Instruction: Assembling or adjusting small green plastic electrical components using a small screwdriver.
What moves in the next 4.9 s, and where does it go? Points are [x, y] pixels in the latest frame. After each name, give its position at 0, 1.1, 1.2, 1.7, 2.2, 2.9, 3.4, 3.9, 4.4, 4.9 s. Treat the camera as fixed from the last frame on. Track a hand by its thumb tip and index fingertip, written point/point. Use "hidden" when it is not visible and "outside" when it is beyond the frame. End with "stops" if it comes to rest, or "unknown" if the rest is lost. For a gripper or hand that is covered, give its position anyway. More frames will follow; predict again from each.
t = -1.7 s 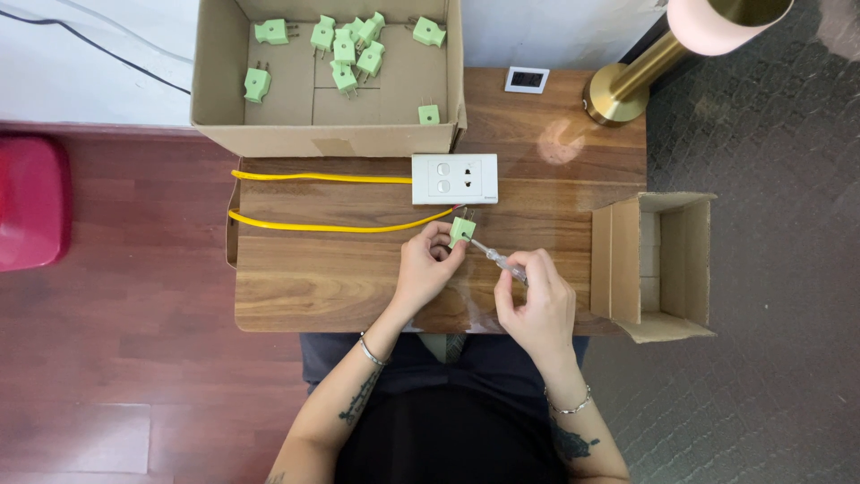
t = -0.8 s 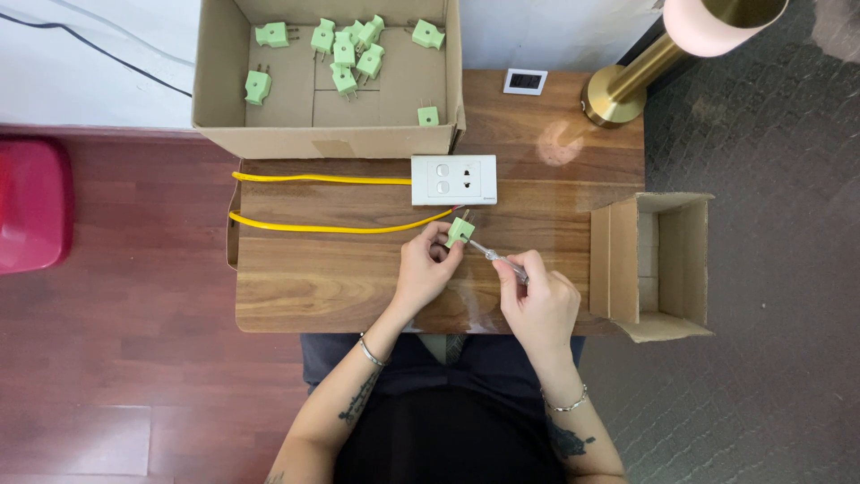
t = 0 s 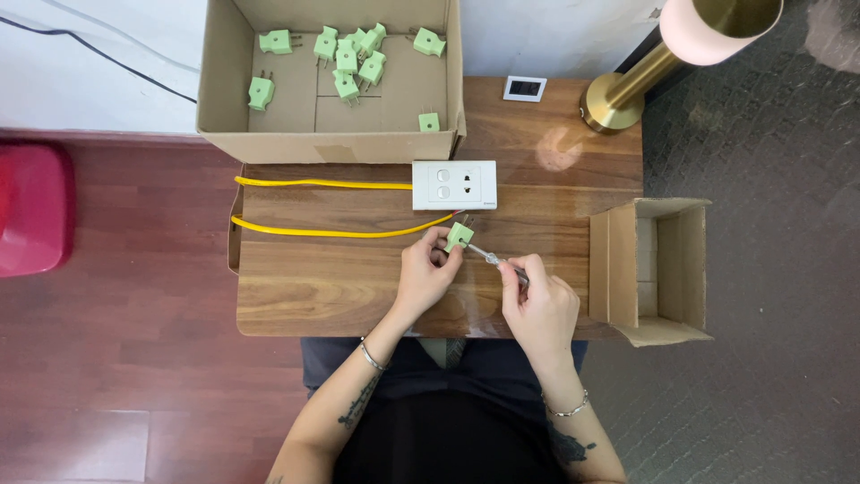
clear-handled tester screwdriver: [496, 262] [496, 263] [496, 262] [497, 260] [497, 263] [499, 264] [493, 263] [493, 263] [506, 265] [540, 233]
right hand: [504, 266]/[510, 268] [503, 272]/[505, 265] [505, 271]/[507, 267] [502, 266]/[509, 264] [503, 275]/[509, 271] [504, 273]/[510, 264] [499, 273]/[505, 271] [500, 268]/[510, 274] [513, 265]/[518, 267] [542, 246]/[554, 248]

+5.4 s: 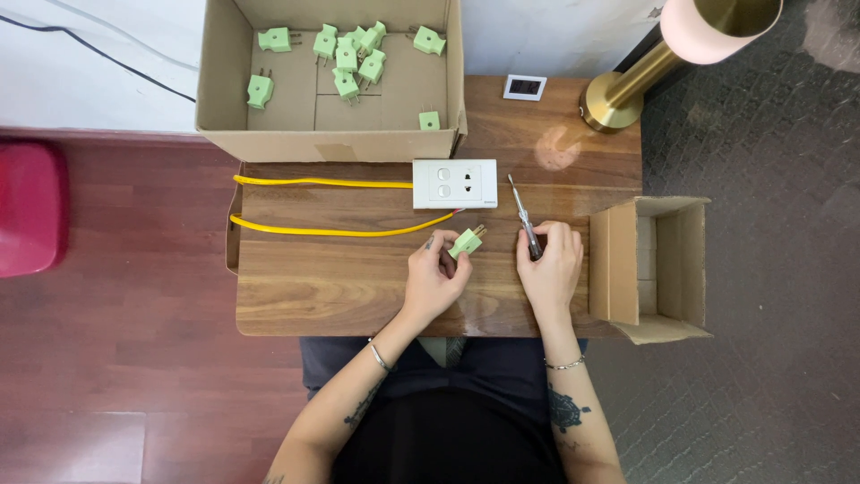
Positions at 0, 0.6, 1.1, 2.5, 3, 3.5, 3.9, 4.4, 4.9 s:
green two-pin plug: [466, 243] [535, 257] hidden hidden hidden [654, 307] stops
green two-pin plug: [259, 90] [259, 90] [259, 90] [259, 90] [259, 90] [259, 90] [270, 86] [283, 82] [294, 78]
left hand: [460, 256]/[458, 244] [543, 267]/[540, 254] [688, 307]/[688, 314] [666, 323]/[664, 321] [660, 303]/[673, 311] [421, 102]/[438, 98] [269, 75]/[268, 63] [278, 82]/[281, 76] [286, 84]/[276, 69]
right hand: [524, 235]/[538, 234] [534, 250]/[541, 231] [549, 242]/[549, 233] [550, 240]/[549, 233] [552, 241]/[547, 234] [548, 242]/[544, 236] stops

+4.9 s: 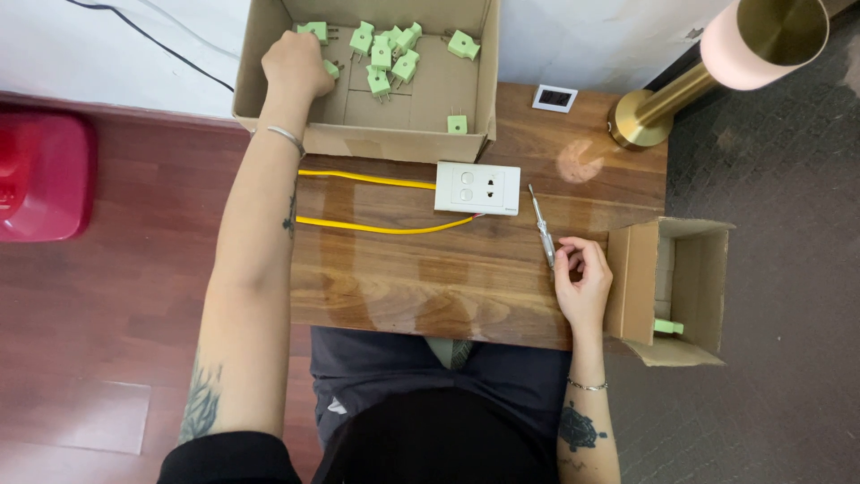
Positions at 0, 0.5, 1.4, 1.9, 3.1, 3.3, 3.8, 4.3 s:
clear-handled tester screwdriver: [543, 229] [543, 229] [543, 229] [543, 229] [543, 229] [545, 227] [548, 237] [551, 255]
green two-pin plug: [329, 70] [384, 93] [485, 262] [493, 251] stops
left hand: [321, 75]/[312, 60] [393, 104]/[385, 84] [484, 275]/[487, 252] [483, 258]/[489, 247] [497, 266]/[495, 244] stops
right hand: [563, 252]/[561, 245] [562, 253]/[560, 246] [559, 253]/[559, 244] [560, 253]/[560, 244] [548, 250]/[558, 241] [542, 250]/[558, 243] [551, 254]/[563, 252] [556, 255]/[557, 251]

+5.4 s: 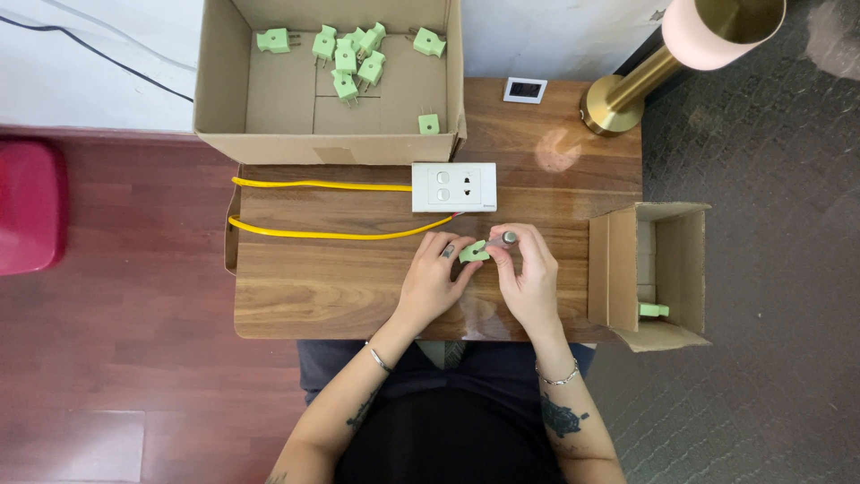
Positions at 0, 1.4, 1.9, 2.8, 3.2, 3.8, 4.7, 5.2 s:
right hand: [488, 243]/[493, 235] [474, 242]/[480, 238] [479, 250]/[480, 249] [491, 256]/[480, 222] [485, 252]/[488, 247] [490, 253]/[492, 211] [495, 253]/[484, 226] [475, 261]/[488, 248]

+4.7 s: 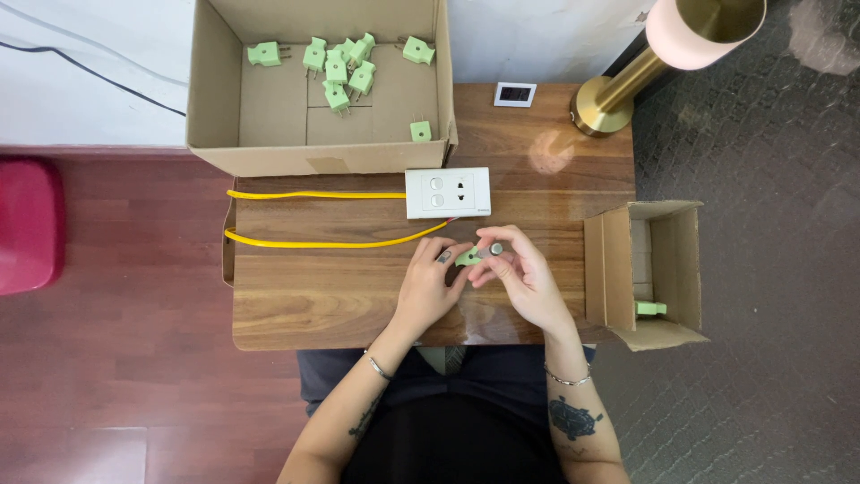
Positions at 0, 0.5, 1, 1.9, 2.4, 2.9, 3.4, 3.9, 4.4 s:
right hand: [489, 257]/[477, 231] [469, 266]/[482, 253] [480, 262]/[481, 232] [472, 264]/[484, 249] [490, 254]/[480, 232] [478, 261]/[482, 250] [474, 264]/[484, 244] [488, 253]/[475, 230] [486, 255]/[476, 245]

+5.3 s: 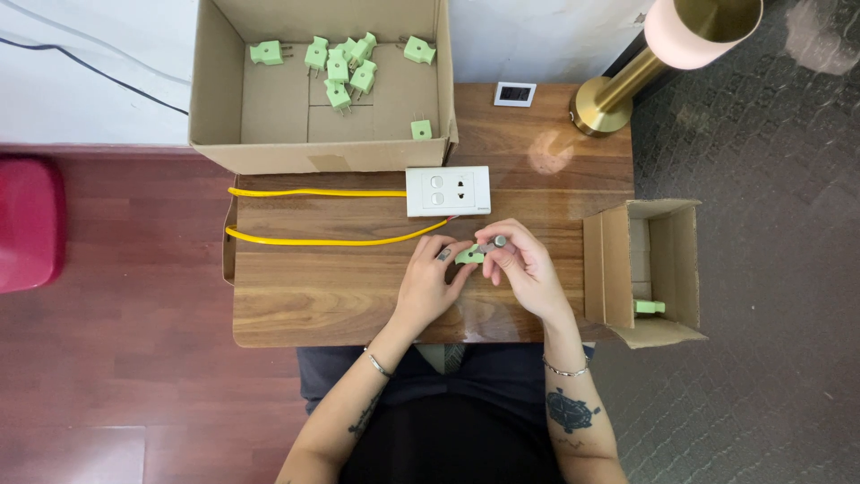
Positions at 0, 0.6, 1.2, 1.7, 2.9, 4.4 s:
clear-handled tester screwdriver: [490, 245] [491, 249] [489, 253] [489, 248] [490, 253] [532, 219]
right hand: [494, 248]/[479, 233] [482, 255]/[476, 245] [470, 263]/[480, 249] [475, 260]/[476, 233] [478, 258]/[479, 247] [531, 233]/[534, 233]

